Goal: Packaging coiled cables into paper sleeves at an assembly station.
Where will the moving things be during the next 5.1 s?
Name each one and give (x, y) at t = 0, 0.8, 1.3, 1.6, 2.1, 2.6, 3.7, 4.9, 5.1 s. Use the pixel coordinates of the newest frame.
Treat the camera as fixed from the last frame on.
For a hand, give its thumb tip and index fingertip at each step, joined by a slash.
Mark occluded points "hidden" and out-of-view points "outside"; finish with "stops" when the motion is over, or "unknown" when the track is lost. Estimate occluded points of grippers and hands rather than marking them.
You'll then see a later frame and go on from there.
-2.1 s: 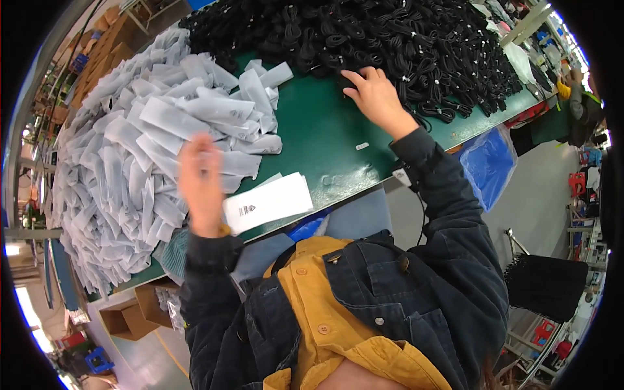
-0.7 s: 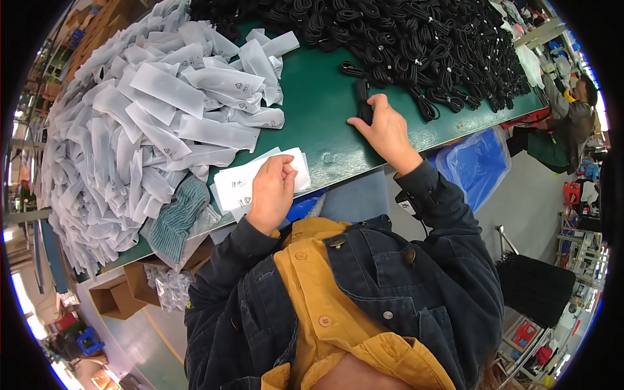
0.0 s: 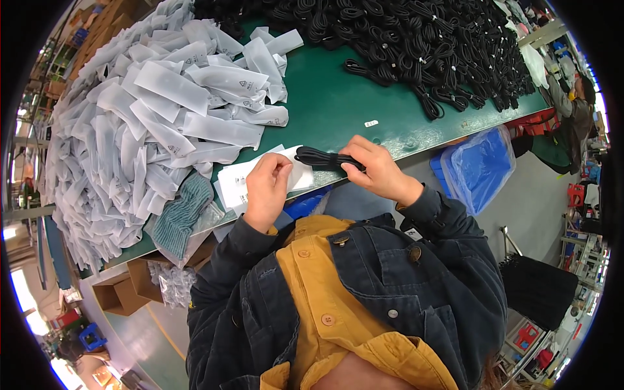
white translucent sleeve: (263, 176) (261, 174) (255, 112) (199, 89) hidden hidden hidden hidden hidden
pile of sleeved cables: (148, 129) (148, 129) (148, 129) (148, 129) (98, 116) (89, 118) (101, 118) (112, 89) (117, 102)
pile of coiled black cables: (400, 41) (400, 41) (400, 41) (400, 41) (400, 41) (400, 41) (400, 41) (400, 41) outside
left hand: (287, 167)/(286, 166) (293, 159)/(290, 156) (217, 84)/(223, 86) (189, 78)/(177, 70) (231, 123)/(244, 100) (183, 99)/(192, 90) (170, 160)/(159, 118) (168, 165)/(163, 123) (170, 166)/(165, 124)
right hand: (346, 166)/(343, 156) (320, 168)/(317, 148) (278, 88)/(278, 70) (266, 67)/(283, 37) (231, 75)/(233, 52) (179, 67)/(179, 45) (138, 95)/(140, 69) (180, 28)/(170, 21) (207, 16)/(198, 14)

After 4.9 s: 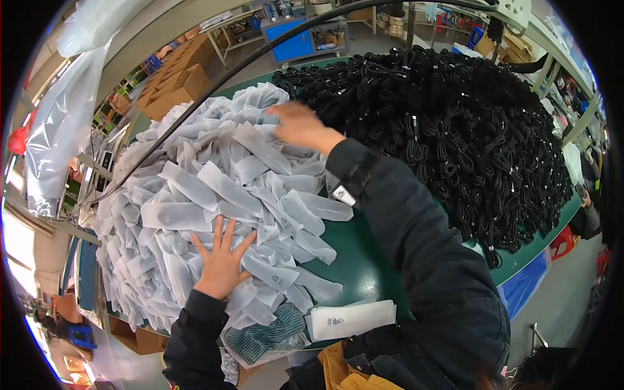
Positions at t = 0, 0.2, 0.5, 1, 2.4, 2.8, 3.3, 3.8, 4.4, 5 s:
pile of coiled black cables: (449, 132) (442, 133) (444, 137) (449, 127) (451, 133) (450, 127) (463, 133) (461, 157) (479, 213) (479, 213)
left hand: (250, 276)/(253, 237) (252, 278)/(255, 239) (253, 282)/(257, 243) (246, 275)/(252, 235) (250, 277)/(257, 239) (245, 272)/(253, 234) (244, 263)/(253, 226) (233, 241)/(248, 215) (278, 331)/(272, 319) (272, 331)/(272, 328)
right hand: (278, 134)/(267, 120) (301, 122)/(291, 115) (300, 127)/(295, 121) (333, 134)/(328, 133) (307, 124)/(297, 121) (338, 138)/(337, 136) (362, 159)/(362, 153) (384, 236)/(365, 212) (371, 218)/(368, 209) (406, 251)/(405, 241)

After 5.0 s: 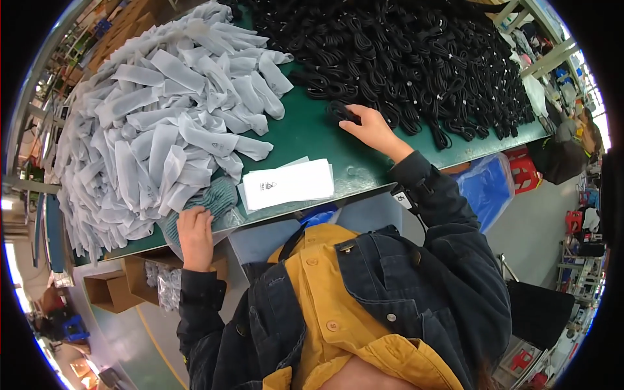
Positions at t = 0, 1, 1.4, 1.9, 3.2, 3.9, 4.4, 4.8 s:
coiled black cable: (342, 113) (346, 169) (341, 177) (340, 172) hidden hidden hidden hidden
white translucent sleeve: (288, 183) (284, 189) (283, 187) (282, 188) (269, 125) hidden hidden hidden
coiled black cable: hidden (363, 122) (363, 122) (363, 122) hidden (349, 141) (344, 174) (341, 181)
white translucent sleeve: hidden hidden hidden hidden (288, 189) (287, 185) (285, 186) (289, 176)
left hand: (211, 217)/(210, 213) (310, 182)/(307, 181) (307, 176)/(304, 174) (311, 187)/(309, 183) (235, 110)/(236, 108) (315, 185)/(313, 180) (308, 181)/(304, 178) (315, 180)/(313, 177)
right hand: (341, 122)/(341, 114) (357, 176)/(352, 160) (355, 183)/(348, 170) (354, 178)/(348, 164) (329, 145)/(323, 125) (356, 148)/(357, 134) (352, 181)/(344, 167) (340, 181)/(334, 171)

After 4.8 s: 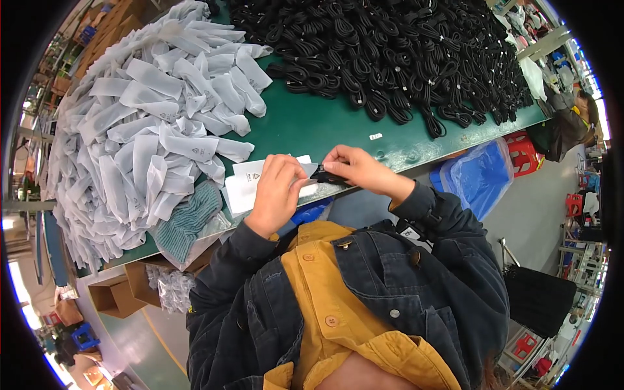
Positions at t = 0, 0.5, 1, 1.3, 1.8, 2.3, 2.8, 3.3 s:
coiled black cable: (329, 175) (287, 142) hidden hidden hidden hidden hidden hidden
white translucent sleeve: (271, 175) (267, 161) (225, 125) (203, 124) stops
coiled black cable: hidden hidden hidden (284, 71) (325, 136) (327, 174) (304, 144) hidden
white translucent sleeve: hidden (272, 182) (272, 182) (272, 182) (268, 184) (270, 180) (280, 161) (194, 104)
coiled black cable: hidden hidden hidden hidden (302, 130) (307, 115) (307, 115) (301, 115)
left hand: (300, 177)/(297, 174) (270, 141)/(267, 139) (189, 114)/(190, 111) (289, 173)/(287, 160) (297, 178)/(295, 177) (300, 177)/(298, 173) (279, 148)/(278, 148) (176, 117)/(170, 107)
right hand: (327, 176)/(321, 165) (293, 146)/(290, 131) (277, 111)/(275, 97) (291, 74)/(296, 66) (335, 142)/(338, 128) (334, 177)/(333, 165) (305, 155)/(302, 135) (319, 125)/(309, 111)

